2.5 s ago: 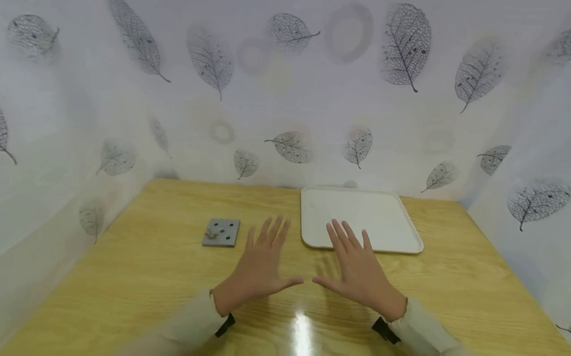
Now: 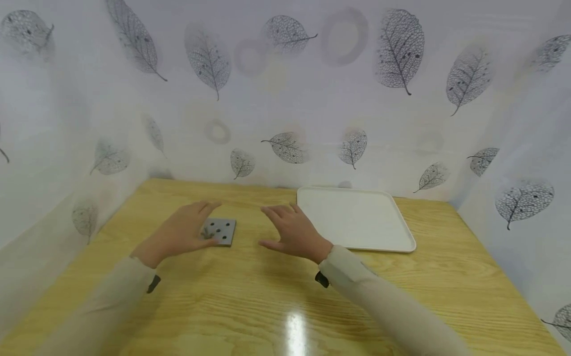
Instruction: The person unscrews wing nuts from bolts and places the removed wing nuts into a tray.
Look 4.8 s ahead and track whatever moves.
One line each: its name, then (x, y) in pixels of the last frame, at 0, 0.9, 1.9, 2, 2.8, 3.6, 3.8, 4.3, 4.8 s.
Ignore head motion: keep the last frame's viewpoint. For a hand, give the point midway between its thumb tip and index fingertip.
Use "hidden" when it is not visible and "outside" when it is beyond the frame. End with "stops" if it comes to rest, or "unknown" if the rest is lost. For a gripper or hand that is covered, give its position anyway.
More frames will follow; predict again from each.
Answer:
gray metal plate with holes and a bolt: (219, 232) (219, 232) (219, 232) (219, 232) (217, 231) (217, 231) (221, 229) (244, 225) (268, 228)
metal wing nut: (209, 235) (209, 235) (209, 235) (209, 235) (208, 234) (208, 234) (211, 232) (235, 230) (258, 235)
left hand: (220, 223) (208, 228) (207, 230) (207, 231) (212, 235) (211, 235) (214, 233) (237, 230) (259, 232)
right hand: (260, 227) (237, 229) (221, 230) (221, 230) (224, 234) (226, 239) (228, 237) (251, 230) (275, 233)

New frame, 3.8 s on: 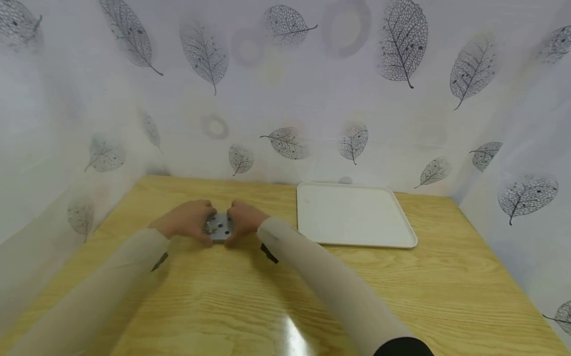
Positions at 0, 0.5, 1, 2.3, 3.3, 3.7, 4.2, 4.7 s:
gray metal plate with holes and a bolt: (219, 227) (244, 223) (268, 227) (322, 233) (319, 229) (318, 230) (317, 231) (323, 219)
metal wing nut: (210, 230) (234, 228) (259, 233) (311, 240) (313, 234) (317, 234) (320, 234) (329, 227)
left hand: (213, 231) (236, 227) (259, 230) (312, 237) (312, 231) (312, 229) (311, 232) (329, 213)
right hand: (228, 235) (251, 228) (276, 231) (329, 238) (325, 235) (322, 235) (316, 239) (323, 231)

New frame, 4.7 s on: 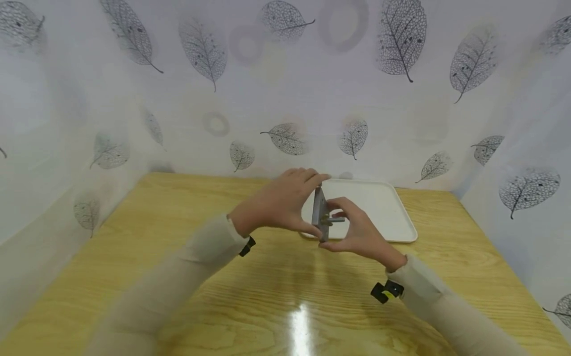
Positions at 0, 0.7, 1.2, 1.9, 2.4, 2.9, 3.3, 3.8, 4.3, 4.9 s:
gray metal plate with holes and a bolt: (320, 213) (323, 208) (320, 208) (317, 217) (312, 217) (307, 219) stops
metal wing nut: (327, 221) (331, 216) (329, 217) (326, 228) (322, 228) (316, 230) stops
left hand: (327, 207) (324, 212) (324, 217) (319, 228) (314, 227) (309, 230) stops
right hand: (321, 225) (322, 219) (320, 221) (313, 230) (322, 223) (318, 233) (315, 236) (316, 237) (318, 235) (317, 230)

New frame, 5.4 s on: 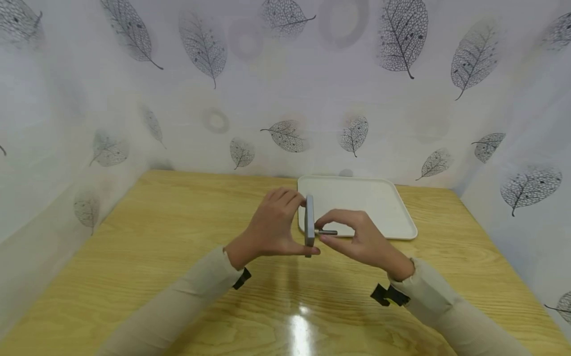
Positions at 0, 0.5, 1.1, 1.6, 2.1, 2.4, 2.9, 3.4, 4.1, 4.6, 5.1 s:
gray metal plate with holes and a bolt: (310, 221) (309, 221) (308, 221) (309, 223) (309, 224) (310, 223) (310, 224) (311, 224) (311, 226) (310, 224) (300, 211)
metal wing nut: (319, 232) (318, 235) (318, 233) (318, 234) (319, 235) (318, 235) (319, 236) (320, 237) (321, 240) (320, 235) (304, 221)
left hand: (312, 231) (311, 231) (312, 232) (311, 233) (312, 233) (312, 234) (313, 233) (313, 234) (315, 236) (314, 234) (302, 221)
right hand: (317, 234) (316, 238) (319, 233) (316, 239) (321, 235) (317, 237) (320, 236) (324, 245) (321, 243) (319, 237) (305, 227)

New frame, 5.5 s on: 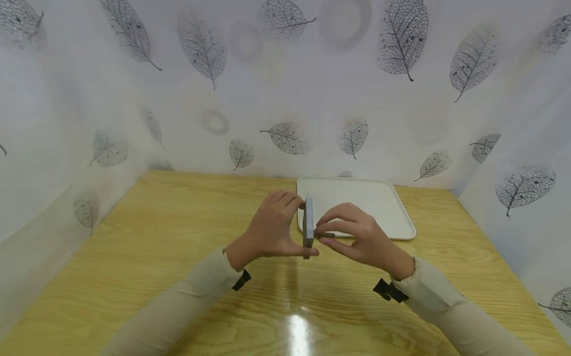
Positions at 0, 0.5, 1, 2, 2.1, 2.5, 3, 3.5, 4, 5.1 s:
metal wing nut: (319, 234) (323, 241) (322, 240) (322, 239) (322, 239) stops
right hand: (319, 238) (322, 242) (325, 249) (322, 240) (322, 243) (322, 253) (319, 249) (321, 245) (322, 254) (323, 243)

